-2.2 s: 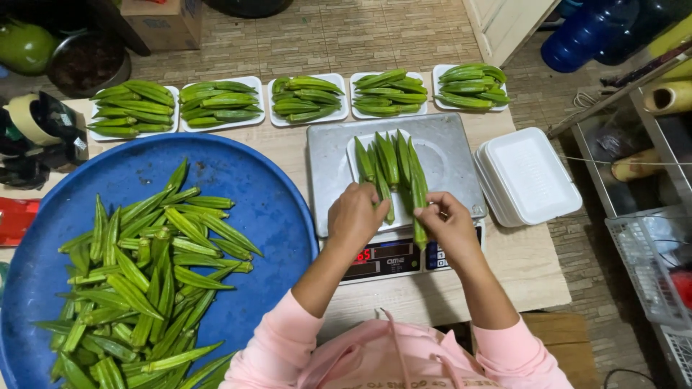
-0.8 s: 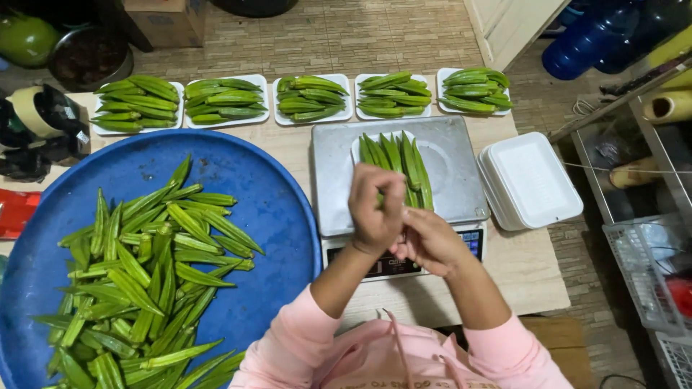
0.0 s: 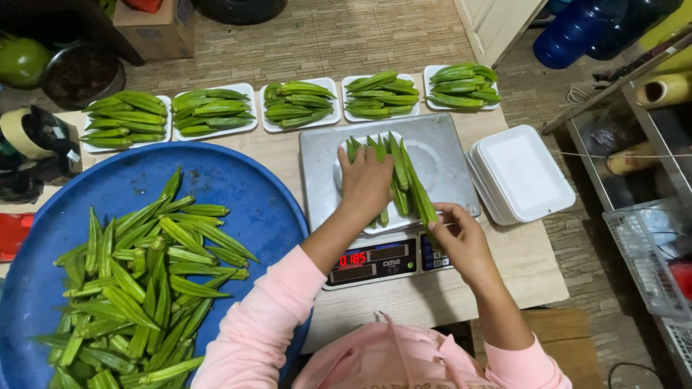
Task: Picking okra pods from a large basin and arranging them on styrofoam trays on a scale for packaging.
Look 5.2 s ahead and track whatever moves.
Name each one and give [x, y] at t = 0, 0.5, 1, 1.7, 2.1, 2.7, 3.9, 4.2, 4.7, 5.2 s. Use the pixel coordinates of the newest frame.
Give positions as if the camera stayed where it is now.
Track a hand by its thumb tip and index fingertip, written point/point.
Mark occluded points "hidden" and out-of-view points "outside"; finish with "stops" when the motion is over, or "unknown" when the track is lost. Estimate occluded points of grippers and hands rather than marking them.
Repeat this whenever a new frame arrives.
white foam tray filled with okra: [378, 184] [378, 184] [378, 184] [378, 184] [378, 184] [378, 184] [384, 179] [385, 180] [413, 177] [443, 186]
long okra pod: [418, 189] [399, 199] [394, 204] [393, 196] [393, 193] [393, 193] [393, 193] hidden hidden hidden
left hand: [387, 192]/[388, 162] [392, 184]/[382, 159] [391, 183]/[382, 158] [390, 187]/[383, 158] [389, 191]/[383, 157] [317, 169]/[312, 147] [357, 209]/[354, 195] [360, 213]/[357, 195] [384, 218]/[379, 194] [409, 230]/[406, 204]
right hand: [430, 225]/[432, 210] [400, 220]/[407, 205] [398, 236]/[403, 209] [393, 229]/[402, 201] [403, 219]/[414, 187] [433, 202]/[441, 184] [426, 199]/[420, 193] [428, 199]/[422, 192] [460, 209]/[454, 197] [552, 183]/[551, 190]

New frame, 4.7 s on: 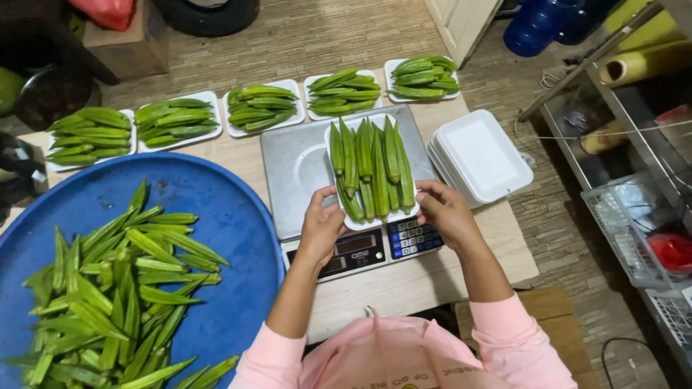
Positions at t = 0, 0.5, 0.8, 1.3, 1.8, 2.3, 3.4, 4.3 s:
white foam tray filled with okra: [372, 170] [409, 176] [436, 188] [499, 177] [471, 151] [465, 139] [449, 148] [449, 148]
stack of white foam trays: [481, 157] [477, 157] [478, 158] [583, 176] [654, 243] [641, 231] [280, 193] [197, 218]
left hand: [346, 212]/[340, 189] [373, 222]/[369, 197] [400, 232]/[395, 206] [470, 207]/[457, 191] [456, 182]/[449, 168] [447, 165]/[434, 159] [229, 209]/[219, 193] [201, 254]/[199, 248]
right hand: [419, 197]/[413, 186] [510, 165]/[513, 173] [500, 173]/[505, 168] [602, 195]/[610, 196] [677, 276]/[679, 270] [661, 263]/[672, 255] [321, 204]/[314, 191] [217, 222]/[247, 207]

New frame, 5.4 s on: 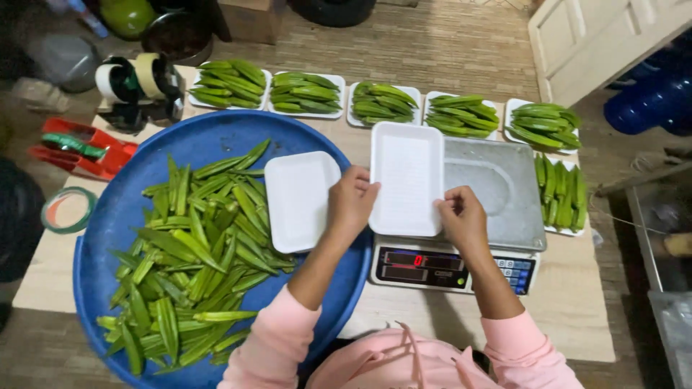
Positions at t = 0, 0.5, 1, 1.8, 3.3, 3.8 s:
single white foam tray: [407, 179] [447, 191] stops
slender okra pod: hidden hidden [202, 245] [319, 236] [462, 177] [466, 182]
slender okra pod: hidden hidden hidden [218, 260] [452, 183] [456, 182]
left hand: [377, 185]/[369, 178] [412, 203]/[399, 190] [221, 261]/[206, 263] [224, 277]/[211, 270] [455, 189]/[442, 182] [242, 210]/[220, 202]
right hand: [439, 203]/[446, 198] [484, 201]/[495, 195] [332, 239]/[329, 228] [327, 264]/[328, 245] [462, 191]/[472, 186] [420, 201]/[427, 192]

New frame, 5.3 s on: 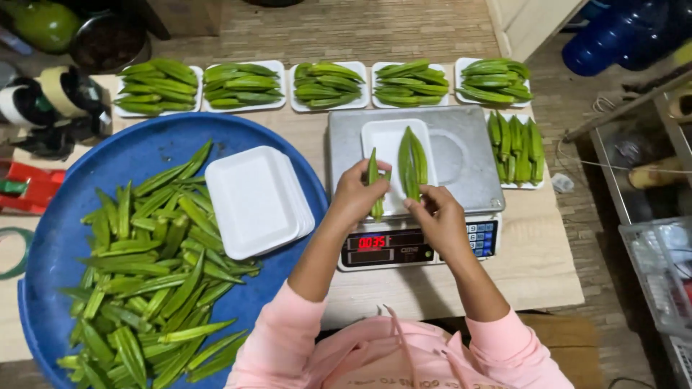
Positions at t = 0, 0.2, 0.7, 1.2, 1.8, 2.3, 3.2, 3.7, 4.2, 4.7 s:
short okra pod: [373, 170] [391, 148] [401, 139] [395, 131] [393, 134] [394, 140] stops
short okra pod: hidden [378, 144] [388, 124] [394, 140] hidden hidden [387, 144] [383, 151] [376, 149] [377, 152]
small okra pod: [377, 205] [433, 178] [430, 180] [426, 183] [395, 178] [390, 178] [389, 170] [389, 183] [387, 172] [387, 158]
left hand: [385, 185]/[387, 169] [389, 159]/[387, 144] [390, 140]/[387, 135] [396, 150]/[385, 146] [400, 146]/[383, 143] [394, 144]/[384, 142] [390, 147]/[374, 144] [382, 146]/[373, 147] [372, 146]/[367, 140] [375, 146]/[369, 140]
right hand: [408, 201]/[417, 189] [426, 203]/[433, 190] [427, 204]/[430, 192] [422, 203]/[427, 188] [391, 196]/[401, 187] [386, 193]/[396, 183] [384, 195]/[396, 196] [385, 202]/[395, 193] [382, 190]/[393, 192] [386, 176]/[395, 176]

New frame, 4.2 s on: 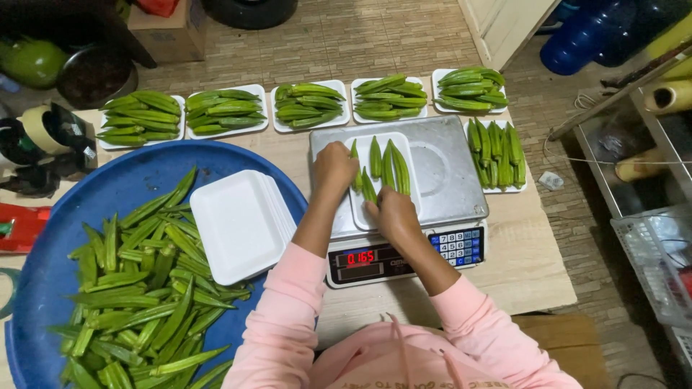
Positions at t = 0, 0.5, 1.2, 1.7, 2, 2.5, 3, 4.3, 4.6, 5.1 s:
small okra pod: [368, 187] [366, 173] stops
thick okra pod: hidden hidden hidden hidden hidden hidden hidden [97, 246] [64, 254] [145, 244]
left hand: [352, 162]/[347, 156] [354, 162]/[348, 157] [358, 160]/[349, 152] [362, 171]/[352, 161] [345, 206]/[339, 196] [278, 295]/[273, 287] [194, 298]/[182, 292] [121, 262]/[106, 246] [32, 256]/[25, 252] [150, 241]/[135, 238]
right hand: [365, 204]/[377, 205] [368, 190]/[378, 189] [377, 188]/[376, 177] [410, 202]/[414, 185] [406, 204]/[411, 192] [317, 251]/[314, 248] [264, 300]/[257, 294] [251, 289]/[250, 278] [254, 290]/[252, 279] [261, 288]/[257, 277]

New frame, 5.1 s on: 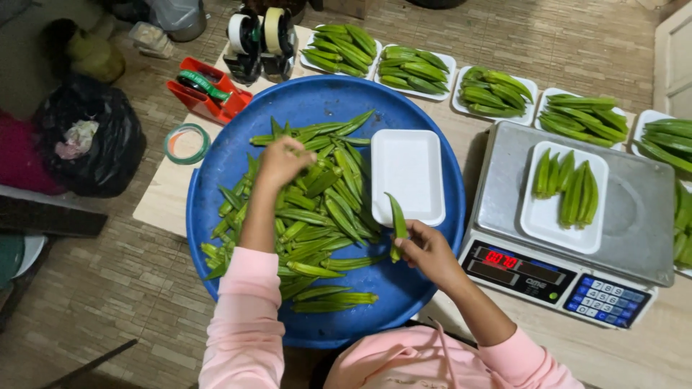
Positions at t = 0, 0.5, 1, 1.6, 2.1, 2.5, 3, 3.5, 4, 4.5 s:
curved okra pod: [397, 225] [510, 222] [560, 217] [558, 217] [553, 204] [557, 209] [545, 206] stops
thick okra pod: [308, 158] [327, 134] [512, 145] [573, 149] [570, 158] [571, 158] [571, 157] [566, 172] [567, 178] [600, 186]
left hand: [314, 157]/[301, 150] [330, 146]/[318, 135] [518, 161]/[510, 145] [572, 163]/[556, 155] [586, 153]/[561, 151] [588, 147]/[563, 151] [586, 145]/[562, 149] [582, 168]/[556, 157] [588, 141]/[551, 137] [621, 185]/[597, 185]
right hand: [395, 241]/[392, 230] [505, 237]/[515, 224] [545, 235]/[561, 228] [543, 235]/[556, 227] [541, 221]/[555, 215] [535, 235]/[560, 217] [539, 227]/[548, 217] [535, 229]/[553, 209] [555, 220]/[573, 202] [599, 203]/[606, 195]

